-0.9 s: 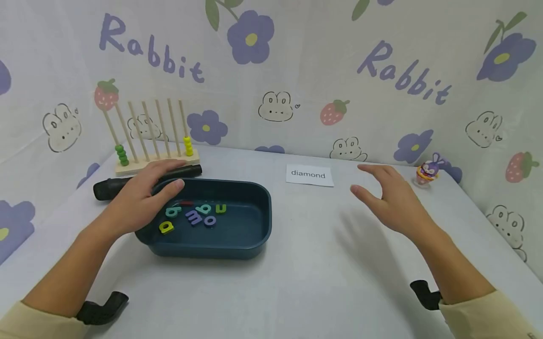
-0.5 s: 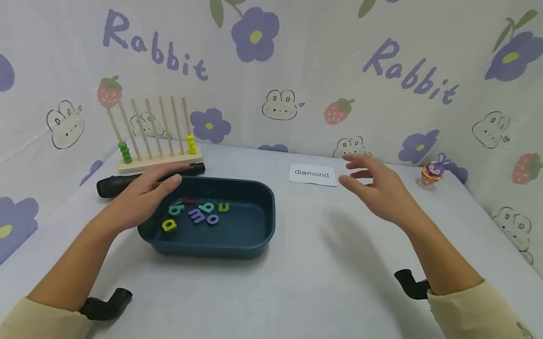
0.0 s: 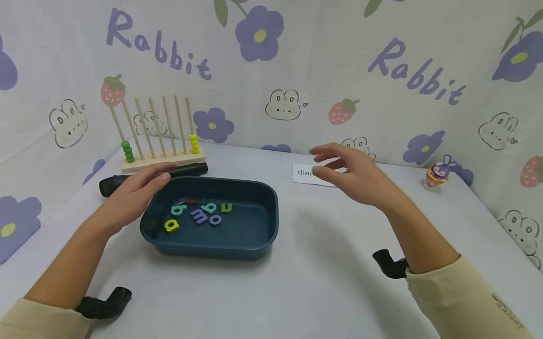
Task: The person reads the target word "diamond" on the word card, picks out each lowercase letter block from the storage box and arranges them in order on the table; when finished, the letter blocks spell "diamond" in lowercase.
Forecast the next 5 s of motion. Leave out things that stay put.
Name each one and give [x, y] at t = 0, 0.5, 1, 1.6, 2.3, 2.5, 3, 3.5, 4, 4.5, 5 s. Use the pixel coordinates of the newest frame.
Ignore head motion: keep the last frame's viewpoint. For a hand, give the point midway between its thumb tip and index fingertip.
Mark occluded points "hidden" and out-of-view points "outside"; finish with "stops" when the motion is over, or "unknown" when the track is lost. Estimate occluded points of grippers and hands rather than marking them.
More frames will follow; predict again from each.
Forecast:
left hand: [187, 170] [181, 180] [181, 182] stops
right hand: [312, 163] [282, 161] [253, 156] [219, 154] [207, 179] [207, 188] [215, 204] [216, 208] [218, 210] [220, 210] [213, 208]

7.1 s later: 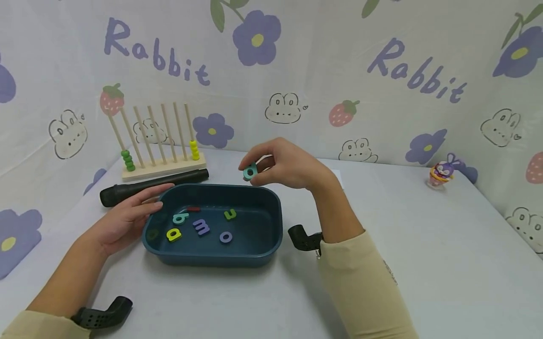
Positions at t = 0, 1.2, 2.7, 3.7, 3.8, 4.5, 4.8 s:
teal letter d block: [250, 172] [298, 200] [303, 225] stops
right hand: [253, 176] [298, 201] [305, 223] [302, 216] [300, 211] [282, 187] [267, 183]

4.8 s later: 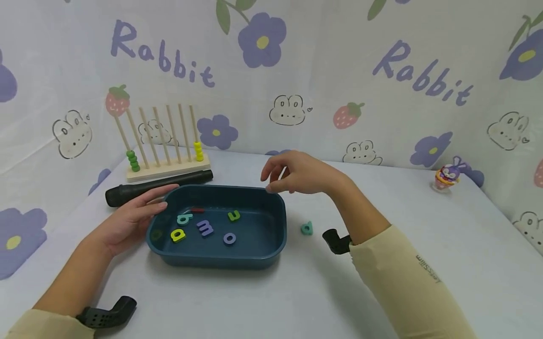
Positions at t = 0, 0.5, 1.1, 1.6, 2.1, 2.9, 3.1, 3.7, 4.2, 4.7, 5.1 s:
red letter i block: [198, 210] [198, 210] [198, 210] [198, 210] [197, 211] hidden hidden hidden [198, 211] [200, 203] [201, 191]
right hand: [271, 185] [244, 179] [220, 181] [211, 193] [209, 206] [216, 215] [218, 214] [217, 214] [211, 208] [213, 201] [211, 189]

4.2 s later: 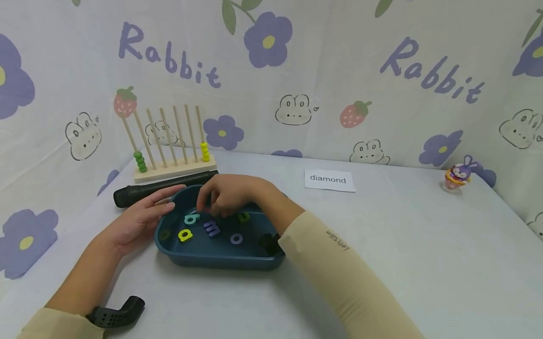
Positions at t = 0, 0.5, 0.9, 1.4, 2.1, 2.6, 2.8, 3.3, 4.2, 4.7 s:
red letter i block: [204, 211] [207, 203] [208, 191] [218, 187] [227, 183] [234, 187] [239, 186] [252, 180] [278, 182] [296, 186]
right hand: [217, 208] [219, 201] [217, 189] [228, 186] [238, 185] [243, 190] [247, 188] [258, 183] [281, 186] [298, 189]

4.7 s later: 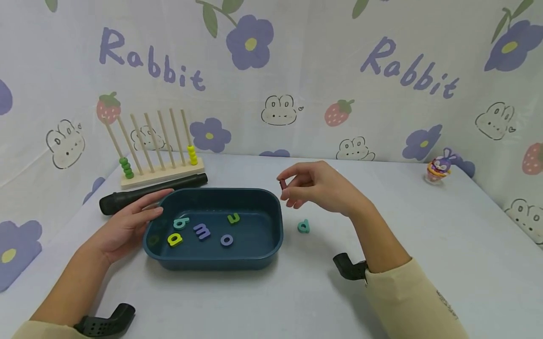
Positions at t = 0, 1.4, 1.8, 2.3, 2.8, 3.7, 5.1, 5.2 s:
red letter i block: [283, 185] [314, 211] [314, 221] stops
right hand: [285, 188] [314, 210] [315, 219] [314, 223] [313, 223] [313, 211] [239, 182] [233, 182]

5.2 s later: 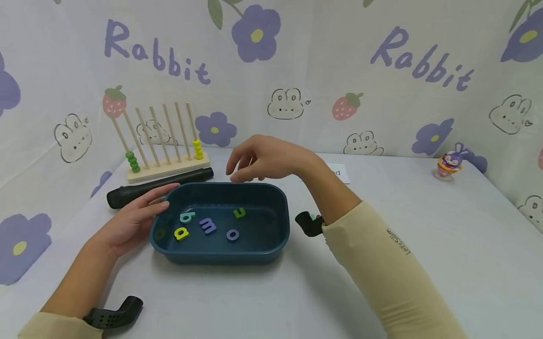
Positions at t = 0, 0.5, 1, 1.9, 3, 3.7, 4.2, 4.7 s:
yellow letter a block: [182, 233] [182, 233] [182, 233] [182, 233] [186, 227] [187, 214] [204, 207] [222, 188]
right hand: [239, 178] [217, 184] [200, 192] [200, 221] [199, 223] [198, 207] [214, 200] [229, 184]

